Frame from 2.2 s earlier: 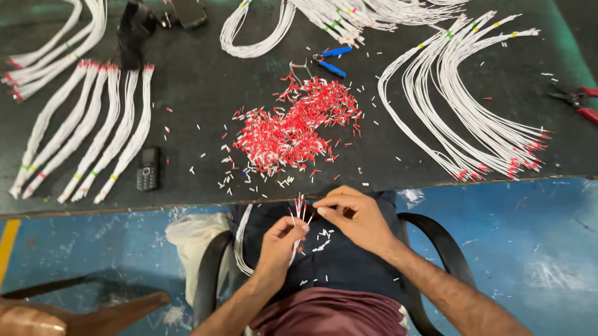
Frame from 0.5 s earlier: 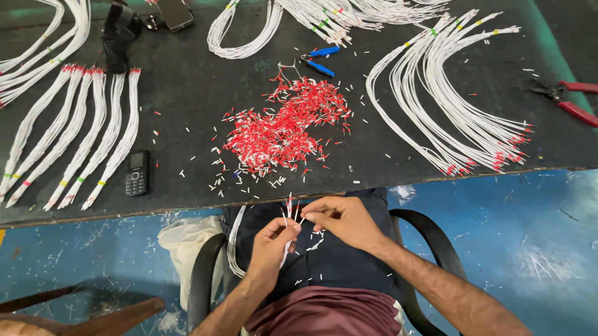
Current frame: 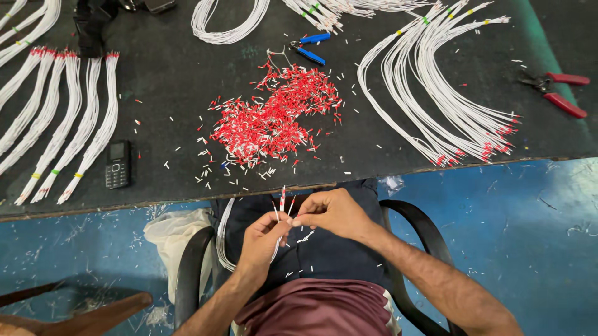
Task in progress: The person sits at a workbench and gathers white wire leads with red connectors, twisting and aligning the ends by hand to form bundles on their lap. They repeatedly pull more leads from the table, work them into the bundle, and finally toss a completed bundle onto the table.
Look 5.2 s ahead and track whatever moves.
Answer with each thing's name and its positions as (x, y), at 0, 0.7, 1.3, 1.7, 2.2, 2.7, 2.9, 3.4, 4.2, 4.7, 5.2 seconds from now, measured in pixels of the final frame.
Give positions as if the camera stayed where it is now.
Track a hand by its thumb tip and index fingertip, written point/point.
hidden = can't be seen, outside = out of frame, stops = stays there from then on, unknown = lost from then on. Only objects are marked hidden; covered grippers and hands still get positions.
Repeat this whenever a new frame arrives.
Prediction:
bundle of white wire leads with red connectors: (233, 269) (234, 272) (235, 275) (237, 273) (237, 271) (232, 273) (231, 274) (229, 277) (228, 276) (247, 259) (241, 260)
left hand: (288, 223)/(290, 222) (290, 238)/(307, 234) (307, 248)/(316, 247) (310, 240)/(319, 235) (303, 232)/(307, 222) (296, 229)/(299, 222) (295, 229)/(298, 222) (292, 228)/(295, 221) (289, 230)/(289, 220) (290, 234)/(286, 214) (283, 226)/(289, 216)
right hand: (298, 222)/(301, 217) (335, 181)/(321, 164) (346, 180)/(335, 163) (348, 177)/(342, 166) (330, 182)/(332, 172) (312, 203)/(308, 195) (312, 202)/(308, 196) (309, 208)/(305, 206) (288, 253)/(288, 244) (291, 230)/(285, 225) (296, 248)/(307, 232)

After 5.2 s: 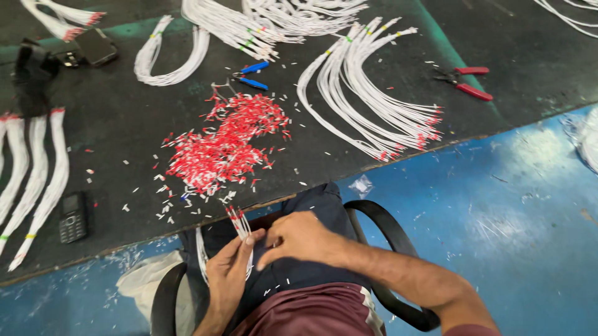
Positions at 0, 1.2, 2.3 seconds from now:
bundle of white wire leads with red connectors: (213, 285) (215, 291) outside
left hand: (250, 242)/(256, 232) (272, 253)/(281, 245) outside
right hand: (263, 260)/(273, 243) (296, 181)/(262, 182) (293, 183)/(291, 179)

